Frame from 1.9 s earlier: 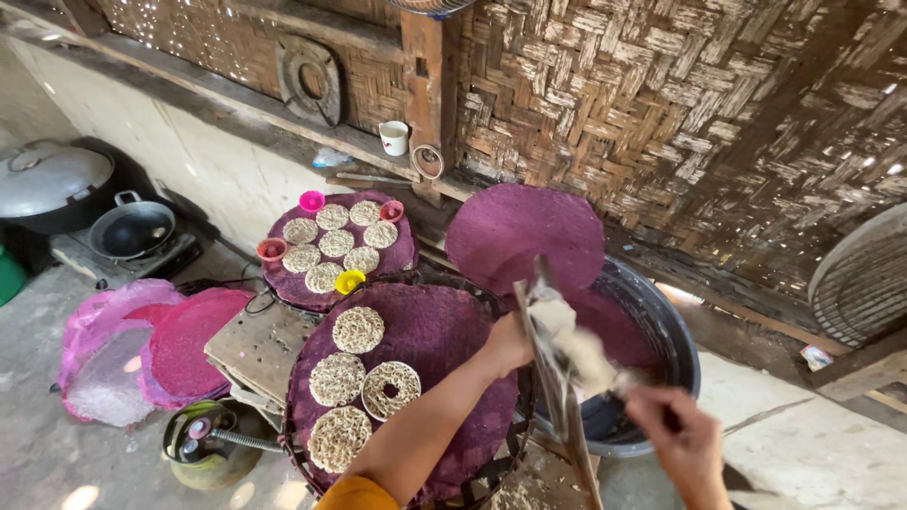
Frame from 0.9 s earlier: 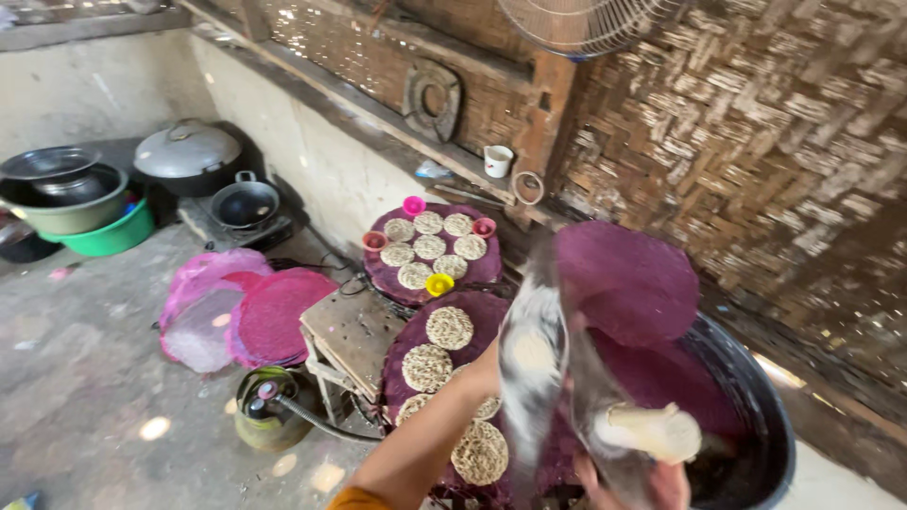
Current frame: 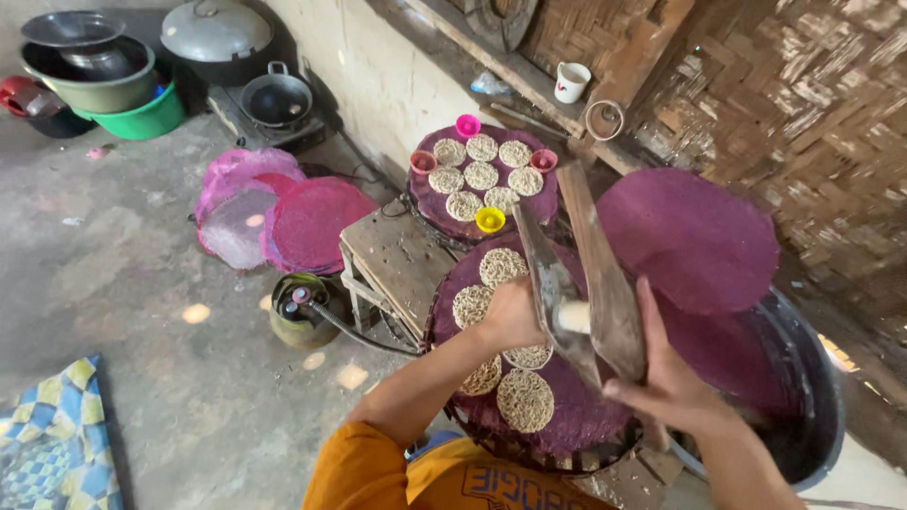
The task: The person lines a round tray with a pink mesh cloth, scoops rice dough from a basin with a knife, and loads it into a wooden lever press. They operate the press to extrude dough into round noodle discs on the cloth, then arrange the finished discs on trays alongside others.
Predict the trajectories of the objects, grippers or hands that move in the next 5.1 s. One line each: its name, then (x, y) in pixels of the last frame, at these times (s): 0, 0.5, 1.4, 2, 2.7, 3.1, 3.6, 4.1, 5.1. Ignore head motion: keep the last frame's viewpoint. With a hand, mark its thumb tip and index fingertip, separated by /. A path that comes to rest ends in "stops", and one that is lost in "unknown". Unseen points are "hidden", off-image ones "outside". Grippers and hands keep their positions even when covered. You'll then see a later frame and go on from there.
wooden press handle with metal barrel: (558, 309) (574, 354) (548, 328) (562, 299) (434, 349) (442, 368) (481, 383) (614, 383) (598, 387)
wooden press plunger with white peg: (609, 300) (648, 327) (582, 316) (606, 291) (393, 307) (399, 316) (440, 329) (685, 394) (636, 384)
white ring mould: (527, 344) (527, 344) (527, 344) (527, 344) (519, 342) (578, 386) (571, 409) (581, 404) (581, 404)
left hand: (562, 334)/(554, 303) (524, 226)/(588, 163) (481, 175)/(511, 182) (569, 329)/(577, 284) (424, 288)/(420, 263) (454, 334)/(453, 301) (475, 329)/(470, 295) (594, 312)/(645, 271) (546, 218)/(593, 224)
right hand: (599, 405)/(621, 320) (693, 401)/(608, 362) (609, 373)/(584, 385) (644, 374)/(601, 328) (538, 330)/(547, 333) (607, 385)/(615, 385) (599, 408)/(614, 421) (722, 479)/(634, 437) (666, 426)/(633, 455)

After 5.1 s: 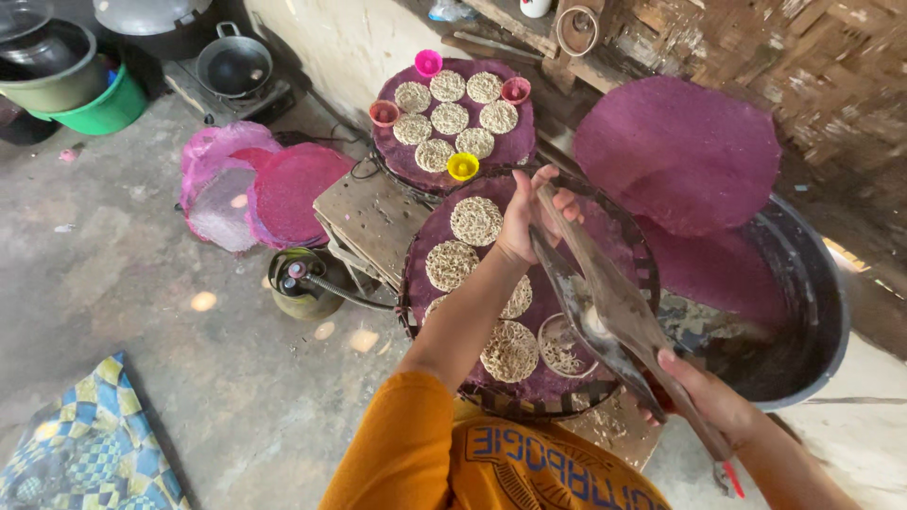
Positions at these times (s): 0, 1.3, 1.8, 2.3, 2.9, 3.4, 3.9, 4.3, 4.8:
wooden press handle with metal barrel: (588, 323) (589, 331) (536, 268) (458, 327) (466, 337) (467, 319) (466, 320) (474, 318) (473, 342)
wooden press plunger with white peg: (626, 315) (622, 346) (569, 285) (413, 288) (425, 292) (427, 282) (422, 283) (431, 283) (433, 304)
white ring mould: (568, 344) (568, 344) (568, 344) (569, 345) (569, 344) (567, 286) (539, 313) stops
left hand: (511, 155)/(563, 153) (522, 181)/(575, 195) (576, 314)/(569, 288) (458, 283)/(451, 259) (466, 290)/(462, 266) (470, 293)/(468, 269) (462, 291)/(461, 268) (466, 304)/(468, 280) (469, 312)/(470, 288)
right hand: (663, 351)/(633, 381) (660, 390)/(665, 430) (617, 338)/(604, 330) (593, 335)/(602, 337) (593, 339)/(602, 341) (589, 281)/(597, 282) (617, 268)/(631, 270) (650, 293)/(646, 302) (587, 423)/(570, 420)

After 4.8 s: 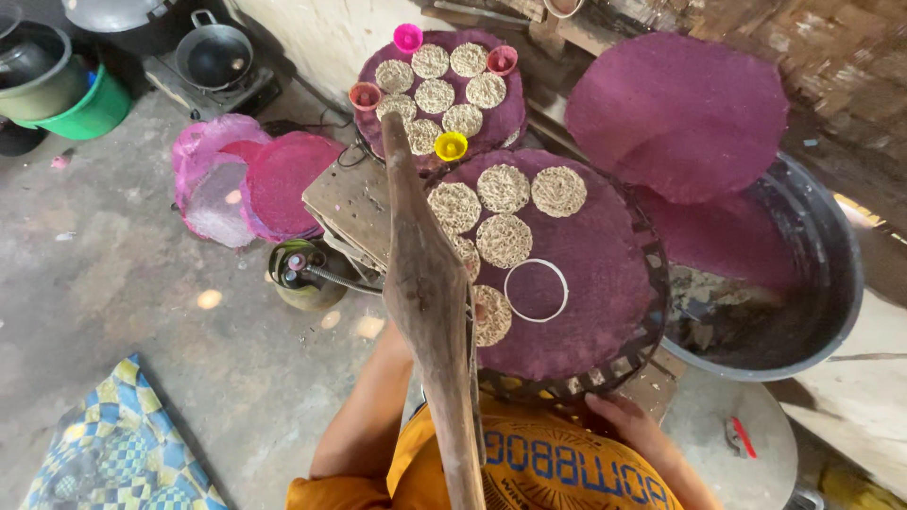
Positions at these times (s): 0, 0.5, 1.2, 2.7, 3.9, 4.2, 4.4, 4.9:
wooden press handle with metal barrel: (471, 326) (564, 261) (564, 275) (604, 249) (636, 282) (559, 244) (525, 261) (535, 266)
wooden press plunger with white peg: (427, 290) (599, 252) (588, 266) (636, 245) (905, 301) (733, 251) (679, 268) (680, 273)
left hand: (464, 296)/(464, 271) (571, 282)/(552, 251) (452, 143)/(505, 140) (558, 261)/(542, 263) (648, 322)/(683, 258) (580, 248)/(606, 216) (578, 288)/(576, 255) (590, 289)/(577, 261)
right hand: (594, 397)/(577, 395) (632, 325)/(595, 346) (634, 290)/(633, 334) (673, 310)/(654, 321) outside (697, 276)/(699, 235) (626, 276)/(631, 263) (637, 281)/(641, 287)

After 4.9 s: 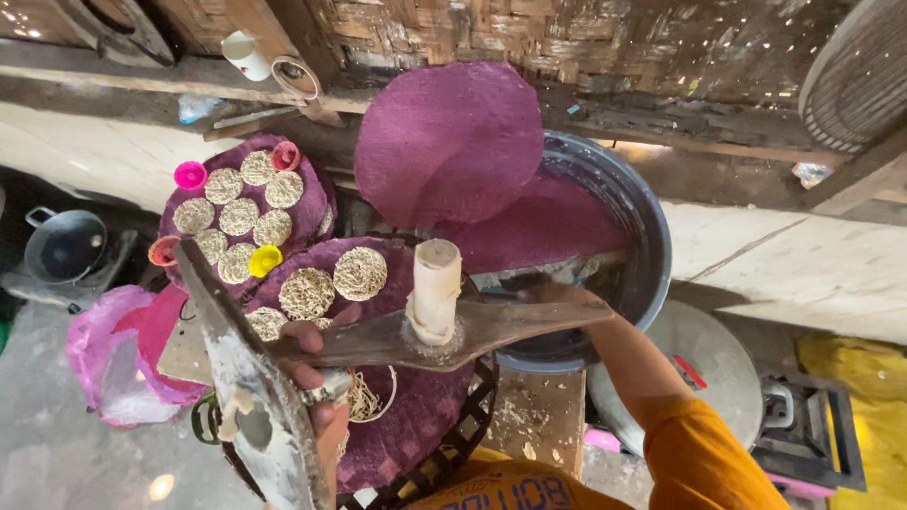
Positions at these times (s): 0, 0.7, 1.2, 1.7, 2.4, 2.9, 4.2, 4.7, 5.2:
wooden press handle with metal barrel: (255, 422) (240, 437) (247, 435) (238, 451) (269, 418) (266, 428) (513, 311) (534, 303) (522, 282)
wooden press plunger with white peg: (432, 334) (423, 347) (420, 346) (409, 350) (441, 338) (429, 343) (538, 358) (530, 359) (530, 340)
wooden-handled knife: (546, 290) (606, 298) (648, 254) (622, 250) (621, 264) (627, 269) (667, 239) (589, 284) (588, 238)
lump of rice dough: hidden hidden hidden hidden hidden (591, 300) (590, 246) (528, 302) (504, 293)
left hand: (339, 404)/(313, 384) (337, 411)/(302, 396) (340, 402)/(289, 370) (330, 418)/(290, 402) (364, 400)/(326, 377) (359, 407)/(323, 389) (513, 336)/(508, 303) (528, 317)/(520, 286) (517, 283)/(504, 266)
right hand: (502, 294)/(517, 293) (603, 309)/(602, 306) (680, 255)/(674, 255) (624, 243)/(630, 248) (630, 259)/(632, 261) (643, 285)/(645, 283) (711, 249)/(689, 244) (605, 293)/(575, 277) (642, 247)/(653, 219)

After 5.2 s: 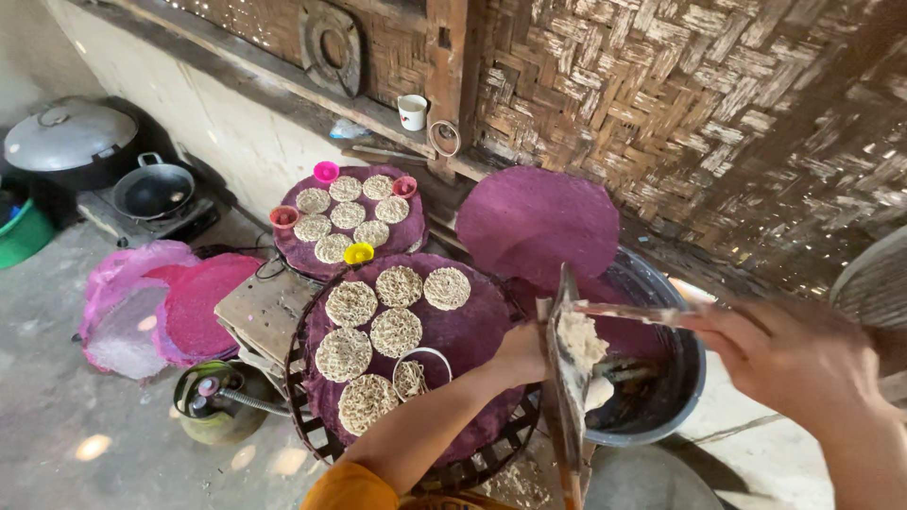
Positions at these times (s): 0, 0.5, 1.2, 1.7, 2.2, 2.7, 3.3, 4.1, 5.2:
wooden press handle with metal barrel: (570, 357) (565, 367) (575, 358) (553, 335) (579, 359) (582, 336) (577, 326) (415, 309) (457, 345)
wooden press plunger with white peg: (561, 411) (558, 430) (567, 431) (561, 417) (565, 429) (593, 405) (591, 397) (507, 392) (516, 342)
wooden-handled knife: (666, 317) (665, 361) (672, 349) (690, 332) (665, 346) (666, 306) (645, 367) hidden hidden
lump of rice dough: (581, 340) (582, 350) (587, 342) (557, 321) (585, 342) (586, 322) (585, 313) (414, 308) hidden
left hand: (567, 355)/(557, 339) (570, 366)/(560, 345) (573, 367)/(569, 341) (572, 335)/(572, 318) (576, 365)/(569, 348) (578, 337)/(569, 323) (578, 327)/(568, 310) (444, 311)/(463, 271) (453, 370)/(469, 323)
right hand: (709, 336)/(723, 318) (656, 380)/(654, 358) (677, 359)/(697, 344) (701, 348)/(712, 332) (656, 362)/(664, 355) (676, 329)/(697, 315) (637, 367)/(652, 361) (541, 389)/(490, 384) (538, 414)/(507, 377)

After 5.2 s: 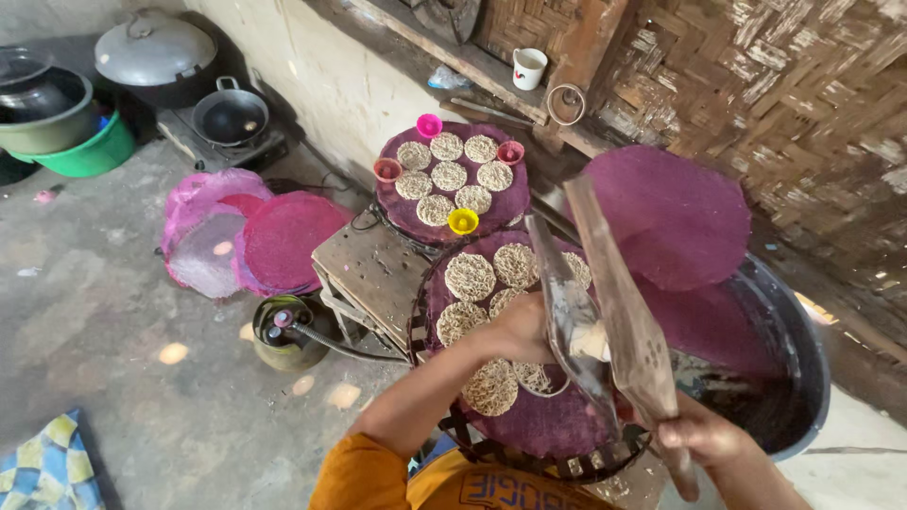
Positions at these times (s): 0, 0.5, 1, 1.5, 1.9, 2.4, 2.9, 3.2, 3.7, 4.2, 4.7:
wooden press handle with metal barrel: (574, 333) (599, 348) (564, 343) (590, 370) (567, 360) (604, 330) (481, 397) (457, 397) (467, 396) (473, 397) (469, 313)
wooden press plunger with white peg: (638, 340) (675, 335) (608, 333) (631, 358) (605, 352) (652, 329) (435, 341) (410, 348) (421, 348) (429, 341) (513, 334)
white ring mould: (541, 368) (541, 368) (541, 368) (541, 368) (541, 368) (541, 368) (535, 374) (534, 376) (561, 340) (567, 332) (567, 329)
left hand: (567, 357)/(589, 312) (560, 180)/(610, 182) (488, 194)/(522, 201) (515, 225)/(542, 235) (496, 215)/(520, 230) (563, 295)/(588, 255) (461, 344)/(458, 312) (459, 348)/(454, 312) (471, 356)/(463, 316) (470, 343)/(459, 300) (516, 358)/(507, 317)
right hand: (666, 421)/(615, 371) (730, 412)/(637, 384) (648, 388)/(620, 394) (680, 427)/(651, 441) (642, 423)/(622, 422) (675, 411)/(648, 369) (564, 359)/(573, 362) (559, 365)/(571, 369) (590, 333)/(598, 335) (589, 323)/(600, 325) (598, 328)/(595, 322)

